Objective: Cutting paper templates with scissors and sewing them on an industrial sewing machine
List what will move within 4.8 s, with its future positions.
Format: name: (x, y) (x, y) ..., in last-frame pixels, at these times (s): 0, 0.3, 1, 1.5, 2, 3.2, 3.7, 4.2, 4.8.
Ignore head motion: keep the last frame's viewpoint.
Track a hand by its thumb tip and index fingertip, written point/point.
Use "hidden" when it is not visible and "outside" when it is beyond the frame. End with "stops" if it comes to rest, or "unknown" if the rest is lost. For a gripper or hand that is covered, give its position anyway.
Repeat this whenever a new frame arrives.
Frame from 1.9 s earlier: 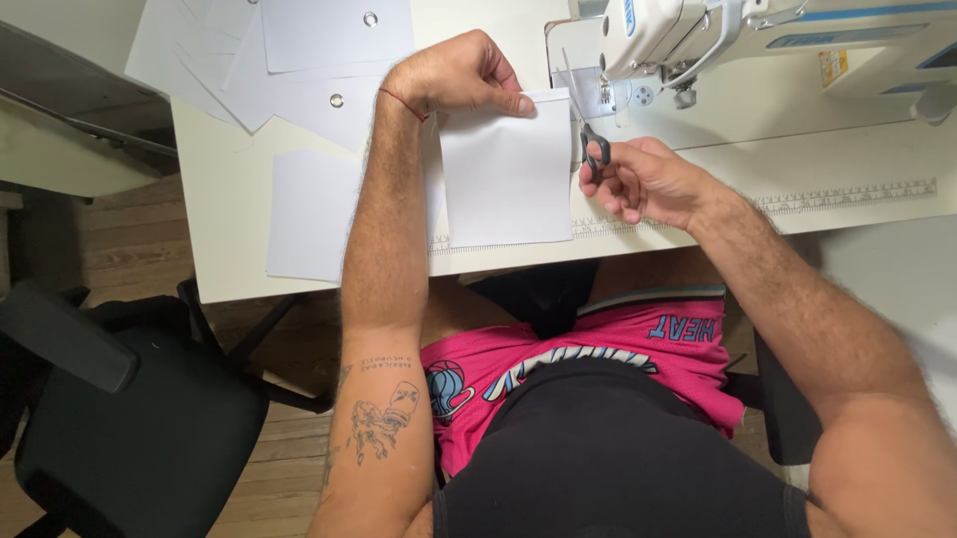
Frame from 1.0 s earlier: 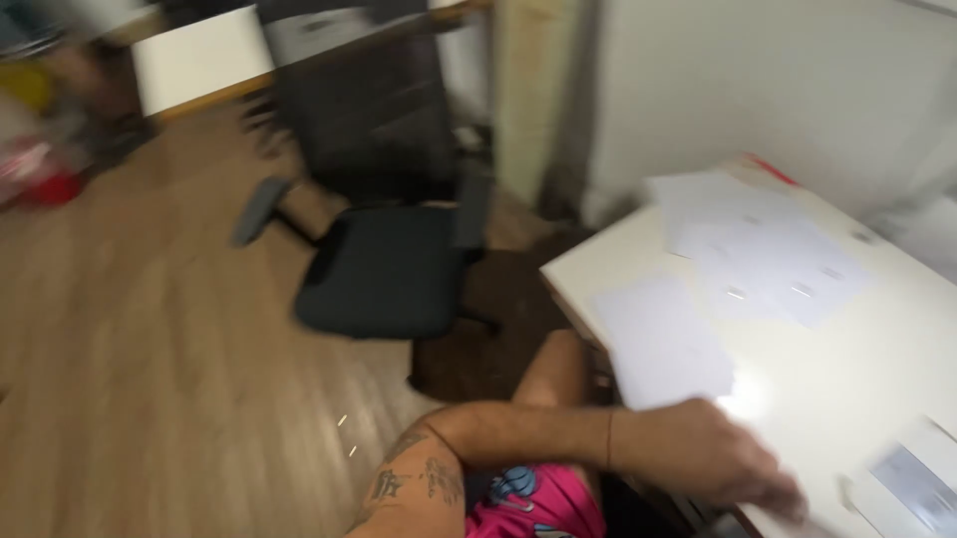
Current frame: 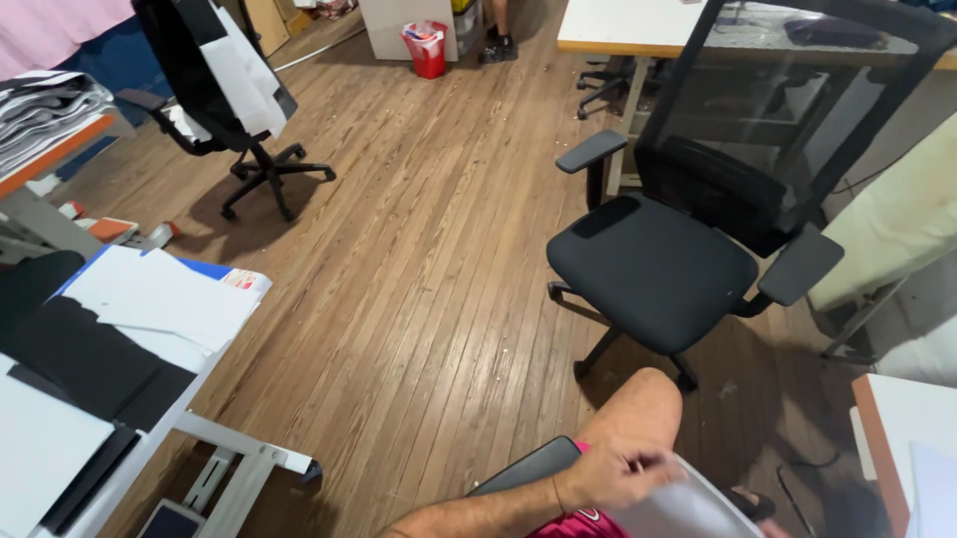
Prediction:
white square sheet with folded edge: (688, 508) (637, 449) (612, 432) (616, 440) (608, 441) (667, 485) (673, 479) (667, 473) (827, 339)
left hand: (681, 473)/(678, 476) (614, 387)/(617, 386) (579, 367)/(585, 375) (591, 373)/(586, 391) (587, 375)/(587, 388) (626, 461)/(626, 453) (618, 488)/(598, 489) (605, 417)/(611, 422) (810, 402)/(810, 390)
right hand: (748, 505)/(738, 496) (668, 444)/(695, 398) (621, 340)/(700, 390) (575, 326)/(628, 327) (604, 324)/(559, 316) unknown

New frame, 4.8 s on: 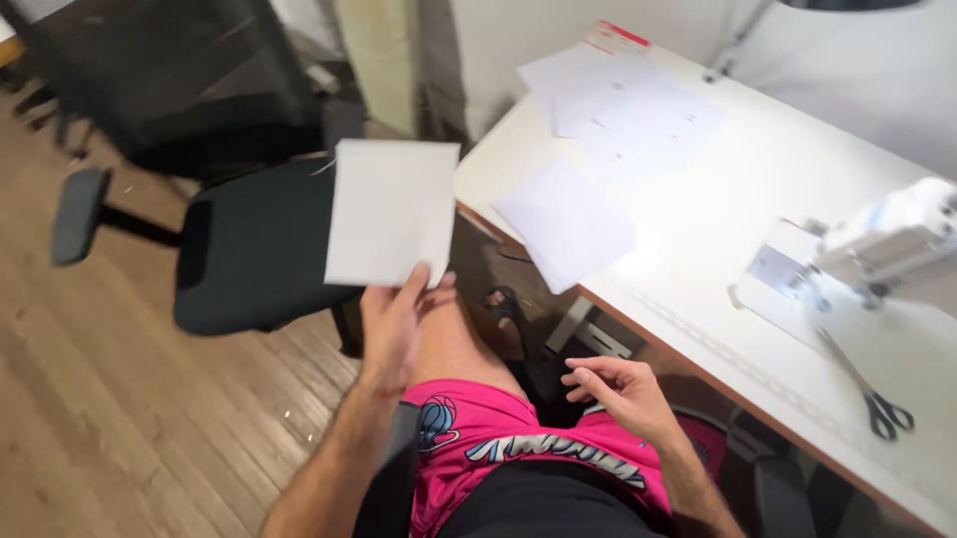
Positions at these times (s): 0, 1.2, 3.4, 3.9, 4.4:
white square sheet with folded edge: (392, 212) (563, 313) (519, 424) (452, 402) (393, 491)
left hand: (428, 265)/(426, 249) (612, 382)/(614, 364) (525, 394)/(522, 388) (448, 433)/(454, 429) outside/(363, 519)
right hand: (578, 373)/(565, 364) (627, 336)/(620, 317) unknown

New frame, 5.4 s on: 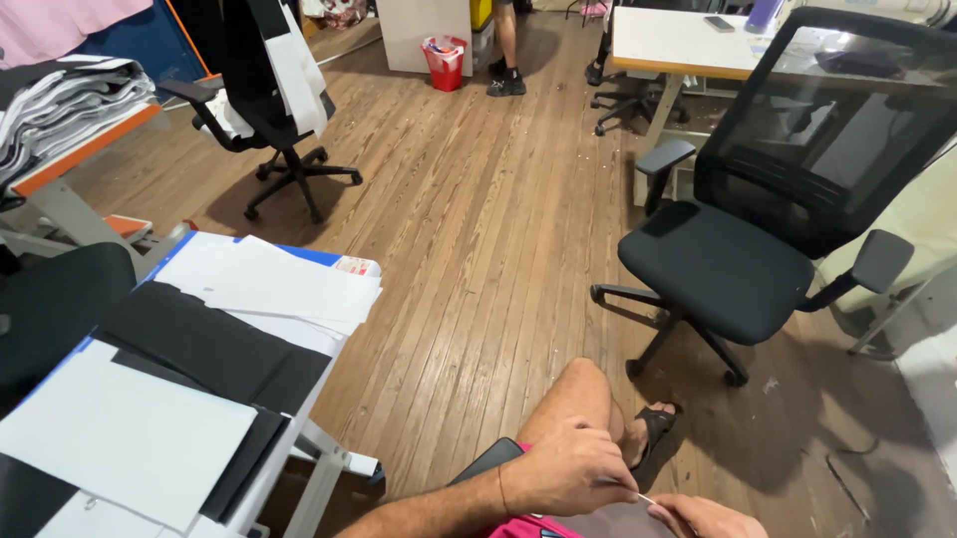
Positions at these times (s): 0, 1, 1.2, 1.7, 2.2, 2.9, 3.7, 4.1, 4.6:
white square sheet with folded edge: (616, 523) (613, 455) (608, 448) (601, 434) (574, 450) (597, 360) (600, 392) (598, 422) (590, 414)
left hand: (636, 497)/(631, 494) (589, 406)/(583, 404) (590, 393)/(577, 385) (584, 374)/(587, 380) (566, 407)/(570, 402) (549, 304)/(554, 307) (610, 363)/(610, 351) (604, 373)/(598, 370) (592, 358)/(593, 353)
right hand: (653, 508)/(651, 500) (678, 446)/(672, 439) (680, 436)/(673, 429) (666, 451)/(661, 441) (633, 467)/(630, 461) (669, 337)/(667, 338) (645, 393)/(628, 356) (635, 418)/(633, 409) (658, 445)/(656, 459)

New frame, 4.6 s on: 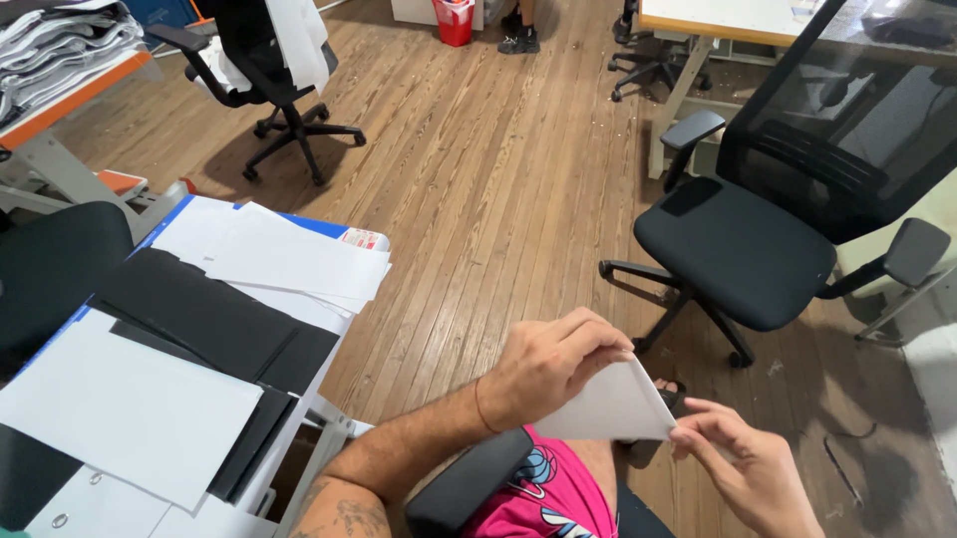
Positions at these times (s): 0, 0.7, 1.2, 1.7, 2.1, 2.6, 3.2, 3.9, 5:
white square sheet with folded edge: (613, 407) (856, 520) outside outside outside outside outside outside outside
left hand: (625, 354)/(625, 348) outside outside outside outside outside outside outside outside
right hand: (679, 437)/(676, 450) outside outside outside outside outside outside outside outside

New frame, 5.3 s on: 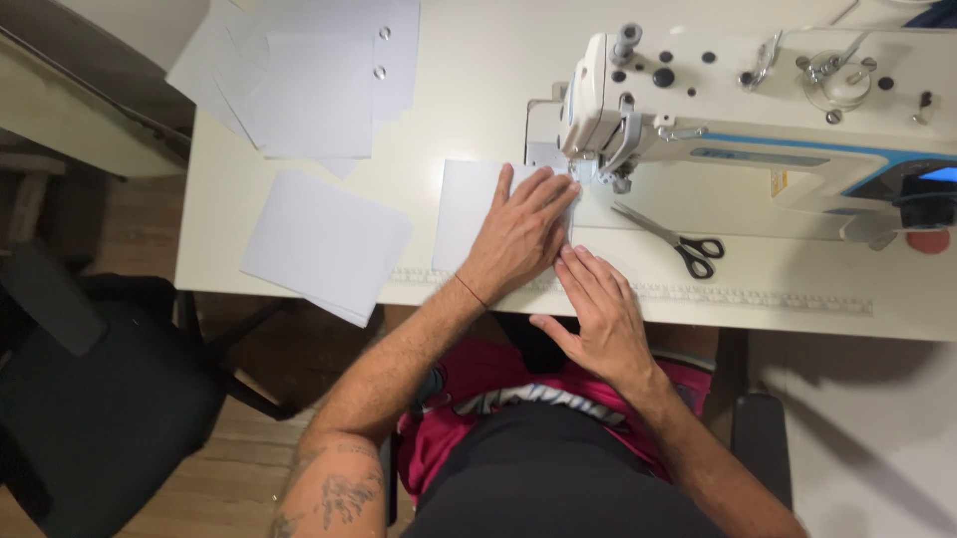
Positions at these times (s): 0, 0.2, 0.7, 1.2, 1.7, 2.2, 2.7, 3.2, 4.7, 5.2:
white square sheet with folded edge: (493, 218) (493, 214) (492, 215) (494, 216) (498, 224) (497, 216) (496, 211) (495, 210) (496, 172) (496, 168)
left hand: (561, 221)/(578, 185) (562, 219)/(577, 183) (562, 216)/(577, 181) (569, 227)/(576, 184) (570, 231)/(567, 205) (568, 230)/(565, 204) (566, 225)/(566, 201) (566, 225)/(566, 199) (565, 183)/(560, 131) (563, 184)/(562, 128)
right hand: (528, 316)/(554, 260) (528, 315)/(556, 258) (526, 315)/(557, 258) (540, 326)/(558, 270) (756, 272)/(818, 240) (809, 257)/(843, 241) (811, 251)/(839, 236) (765, 265)/(787, 253) (546, 264)/(562, 219) (565, 229)/(571, 206)

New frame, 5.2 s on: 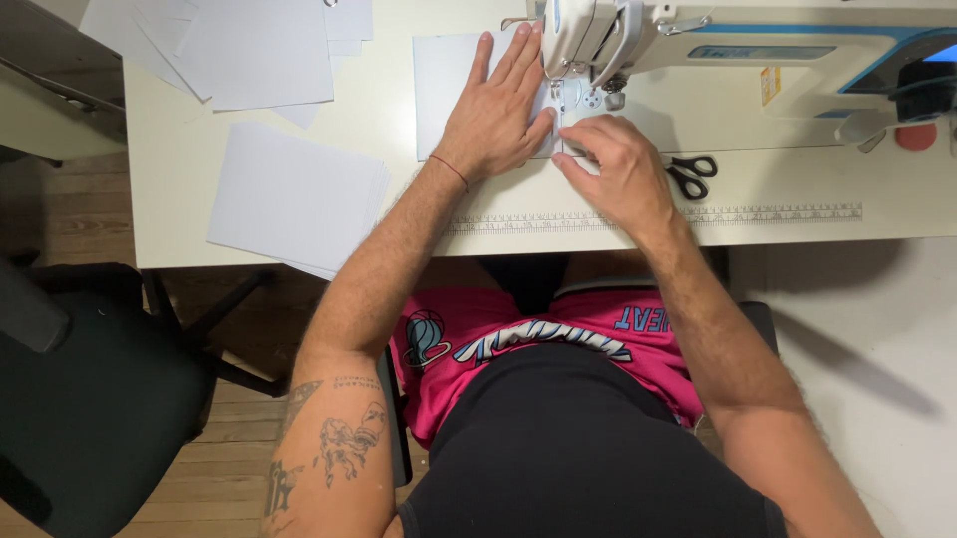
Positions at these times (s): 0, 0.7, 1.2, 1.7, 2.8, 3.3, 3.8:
white square sheet with folded edge: (478, 97) (478, 95) (479, 91) (480, 92) (481, 92) (481, 88) (481, 75)
right hand: (558, 158)/(563, 132) (560, 138)/(559, 150) (558, 144)/(558, 149) (564, 140)/(564, 150) (572, 165)/(555, 148) stops

